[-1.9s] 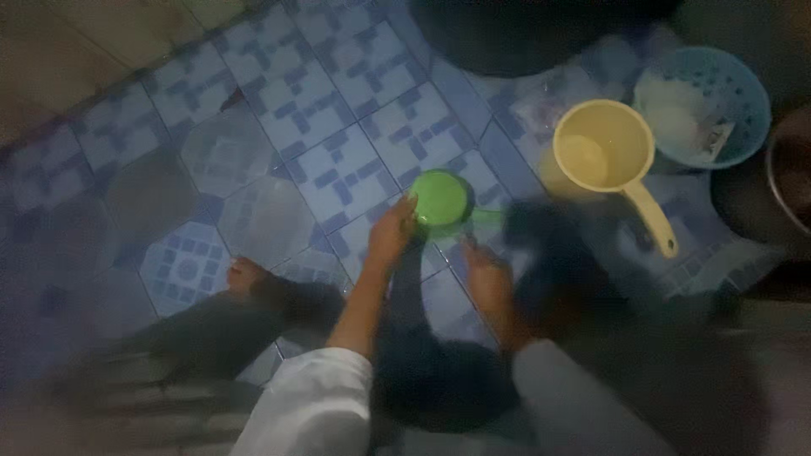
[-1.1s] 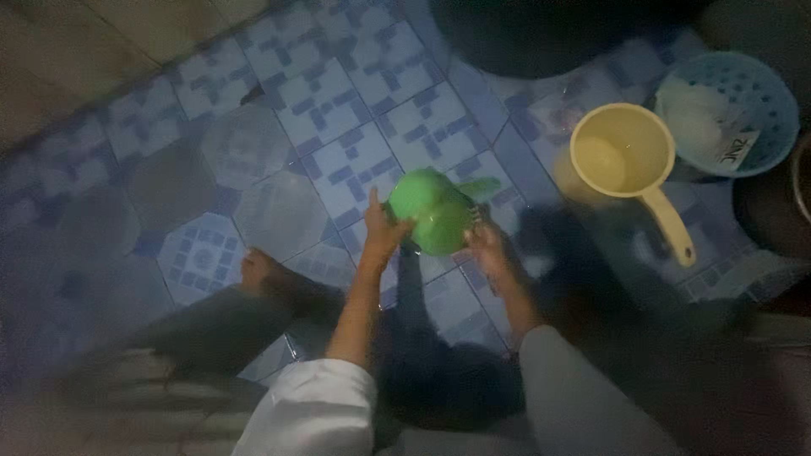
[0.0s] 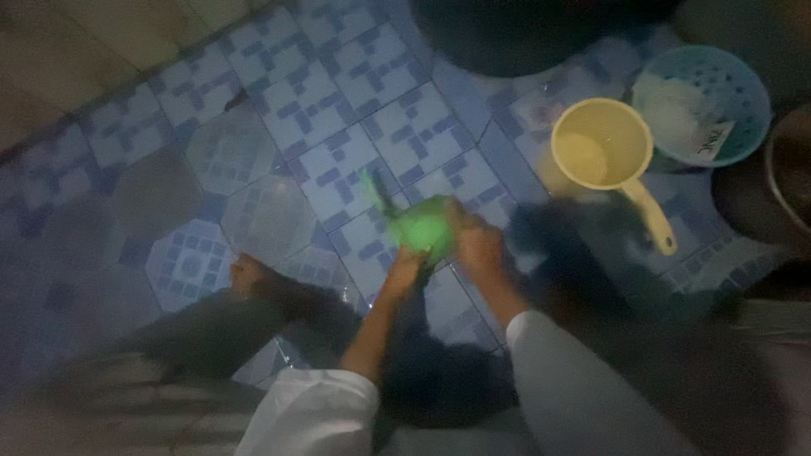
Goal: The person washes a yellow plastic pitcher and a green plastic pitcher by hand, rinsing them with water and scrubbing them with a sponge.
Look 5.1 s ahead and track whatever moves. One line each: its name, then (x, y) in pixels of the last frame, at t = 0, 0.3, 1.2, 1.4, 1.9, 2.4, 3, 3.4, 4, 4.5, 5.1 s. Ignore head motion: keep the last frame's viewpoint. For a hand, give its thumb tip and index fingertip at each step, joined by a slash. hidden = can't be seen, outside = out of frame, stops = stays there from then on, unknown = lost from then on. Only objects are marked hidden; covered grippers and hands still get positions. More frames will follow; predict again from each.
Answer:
small clear plastic bag: (539, 108) (539, 108) (539, 108) (539, 108) (539, 108) (514, 115) (487, 123) (395, 177) (402, 193) stops
left hand: (428, 243)/(424, 234) (435, 252)/(421, 230) (433, 256)/(432, 239) (414, 225)/(414, 224) (407, 219)/(412, 226) (402, 216)/(407, 224) (378, 202)/(379, 204) (386, 185)/(410, 180) (392, 195)/(405, 186) (396, 195)/(407, 190) (401, 193)/(403, 182)
right hand: (460, 230)/(456, 198) (453, 235)/(456, 230) (452, 246)/(444, 229) (459, 234)/(453, 211) (495, 167)/(501, 158) (514, 128)/(516, 126) (501, 126)/(504, 121) (414, 195)/(415, 191) (424, 200)/(427, 192) stops

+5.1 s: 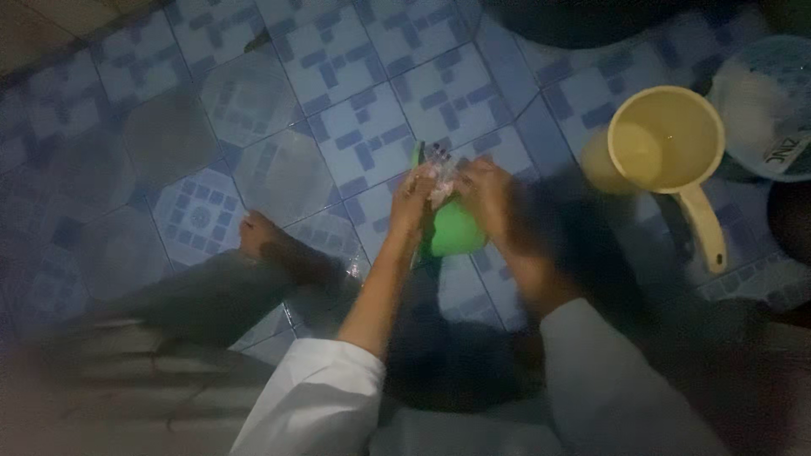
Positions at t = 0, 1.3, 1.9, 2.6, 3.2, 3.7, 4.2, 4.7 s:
green plastic pitcher: (454, 228) (454, 228) (454, 228) (454, 228) (461, 215) (455, 192) (456, 177) (464, 178)
small scrubbing toothbrush: hidden hidden (464, 204) (474, 214) (486, 188) (490, 172) (468, 189) hidden
small clear plastic bag: (440, 174) (441, 185) (417, 155) (601, 98) stops
left hand: (433, 172)/(435, 159) (435, 196)/(435, 189) (407, 159)/(402, 149) (516, 95)/(513, 80) (449, 197)/(463, 194) (420, 176)/(439, 172) (424, 177)/(434, 171) (432, 184)/(441, 177)
right hand: (458, 184)/(456, 173) (452, 194)/(455, 182) (476, 222)/(478, 220) (472, 220)/(472, 219) (486, 196)/(488, 193) (498, 200)/(491, 176) (479, 204)/(480, 195) (472, 195)/(482, 198)

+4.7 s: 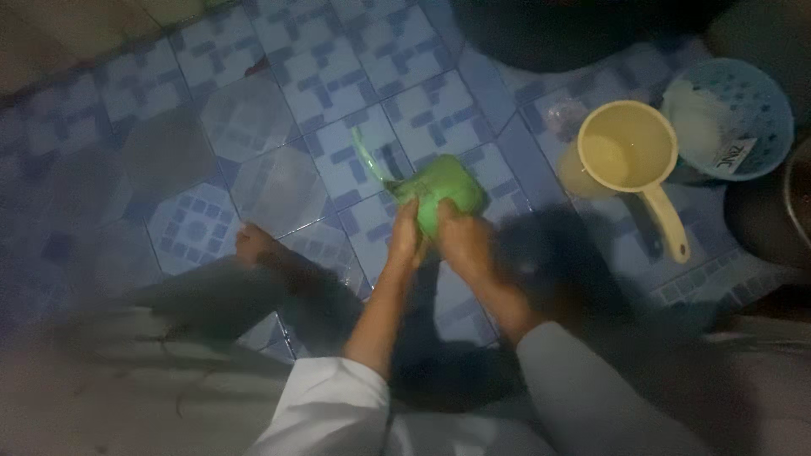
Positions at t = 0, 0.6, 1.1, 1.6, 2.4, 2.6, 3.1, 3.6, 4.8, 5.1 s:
small scrubbing toothbrush: hidden hidden (459, 184) (460, 196) (438, 201) (433, 202) (462, 186) (427, 211) (432, 210) (471, 186)
left hand: (413, 200)/(422, 193) (396, 198)/(423, 192) (400, 199)/(424, 194) (399, 198)/(425, 189) (404, 196)/(420, 189) (402, 192)/(423, 185) (399, 192)/(431, 187) (404, 196)/(424, 187) (427, 213)/(428, 200) (423, 211)/(433, 191)
right hand: (452, 209)/(461, 212) (427, 234)/(434, 225) (460, 217)/(462, 214) (470, 224)/(469, 221) (447, 219)/(451, 211) (453, 210)/(458, 209) (468, 215)/(472, 204) (451, 223)/(453, 219) (458, 224)/(459, 215) (470, 212)/(471, 203)

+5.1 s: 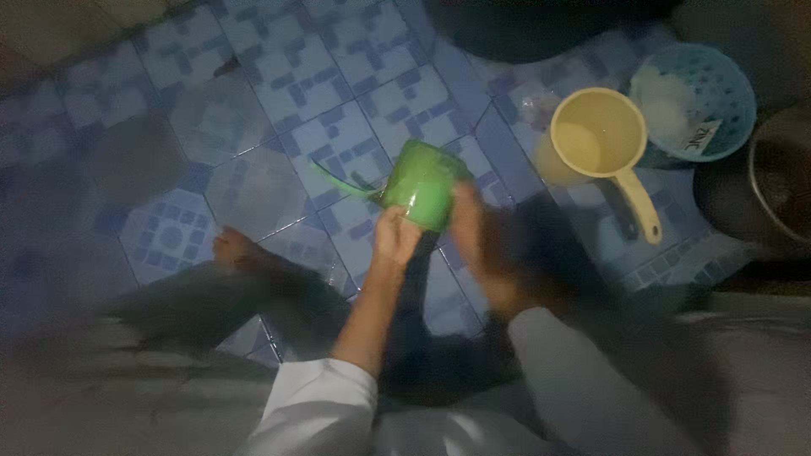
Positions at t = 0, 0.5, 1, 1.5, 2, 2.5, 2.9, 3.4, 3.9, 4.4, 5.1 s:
green plastic pitcher: (423, 185) (423, 183) (424, 183) (433, 184) (430, 177) (436, 173) (431, 174) (431, 167) (439, 171) (444, 187) (441, 194)
small scrubbing toothbrush: (452, 179) (447, 172) (472, 172) (450, 179) (439, 193) (429, 208) (420, 220) (415, 215) (414, 212) hidden hidden
left hand: (405, 206)/(415, 185) (403, 206)/(411, 187) (408, 208)/(416, 185) (418, 210)/(416, 188) (403, 194)/(418, 180) (384, 183)/(419, 172) (383, 186)/(415, 175) (365, 186)/(408, 169) (383, 190)/(424, 182) (392, 192)/(414, 191) (414, 205)/(406, 189)
right hand: (453, 205)/(453, 195) (462, 197)/(461, 194) (471, 189)/(471, 184) (446, 185)/(443, 191) (446, 206)/(450, 202) (443, 227)/(447, 226) (464, 211)/(462, 202) (431, 225)/(439, 221) (427, 227)/(433, 221) (439, 221)/(443, 217) (453, 210)/(461, 220)

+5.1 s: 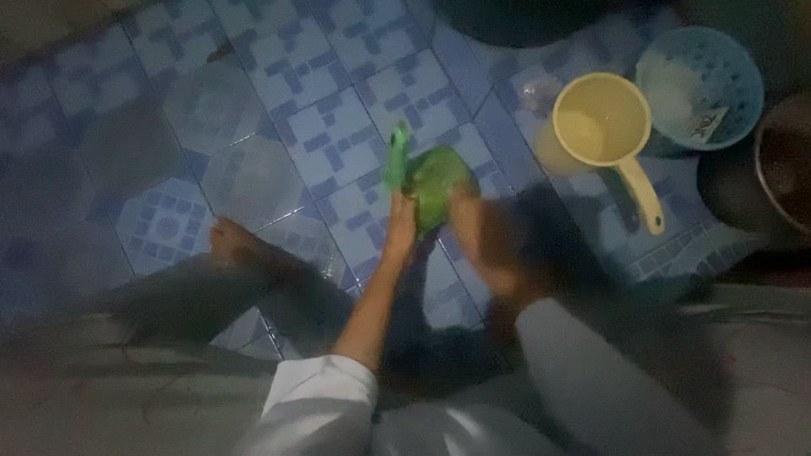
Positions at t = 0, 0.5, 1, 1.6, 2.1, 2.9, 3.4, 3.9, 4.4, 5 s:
green plastic pitcher: (438, 185) (436, 186) (441, 187) (436, 194) (455, 219) (452, 207) (455, 226) (451, 229) (457, 205) (452, 172)
small scrubbing toothbrush: hidden hidden hidden hidden (453, 184) (460, 188) (450, 187) (453, 191) (451, 184) (467, 171)
left hand: (411, 196)/(403, 180) (411, 202)/(405, 184) (404, 192)/(409, 179) (404, 188)/(410, 183) (409, 162)/(433, 176) (454, 212)/(439, 172) (456, 224)/(448, 180) (457, 224)/(451, 188) (454, 210)/(444, 179) (444, 195)/(416, 160)
right hand: (450, 201)/(459, 211) (456, 196)/(462, 197) (443, 212)/(449, 211) (455, 206)/(460, 207) (478, 191)/(482, 193) (470, 204)/(474, 207) (478, 201)/(473, 195) (476, 213)/(474, 200) (469, 206)/(466, 196) (452, 210)/(441, 202)

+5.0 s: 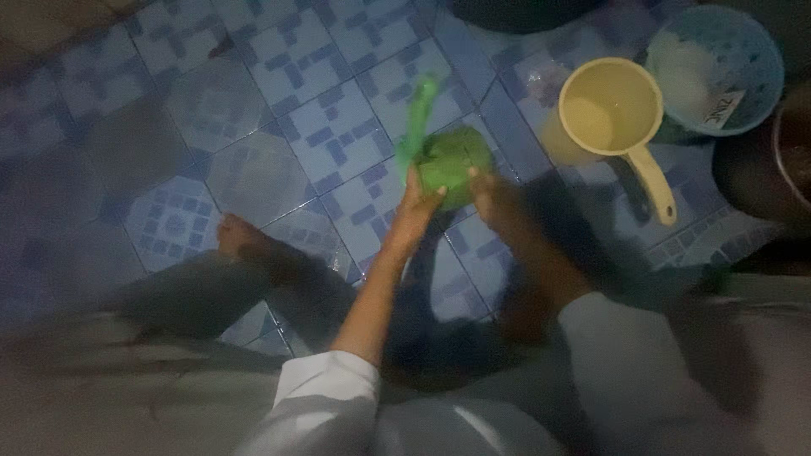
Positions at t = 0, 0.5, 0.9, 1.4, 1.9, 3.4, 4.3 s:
green plastic pitcher: (452, 166) (441, 157) (450, 161) (431, 149) (433, 149) (445, 140) (433, 156)
small scrubbing toothbrush: (468, 165) (460, 162) (445, 166) (425, 172) (403, 178) (412, 167) hidden
left hand: (445, 190)/(416, 154) (419, 174)/(402, 164) (397, 169)/(431, 163) (367, 166)/(405, 155) (385, 162)/(416, 152) (411, 192)/(419, 196) (412, 188)/(406, 164)
right hand: (453, 205)/(441, 197) (469, 177)/(478, 167) (438, 199)/(428, 175) (432, 215)/(413, 188) (435, 207)/(417, 178) (452, 187)/(425, 165) (466, 182)/(454, 162)

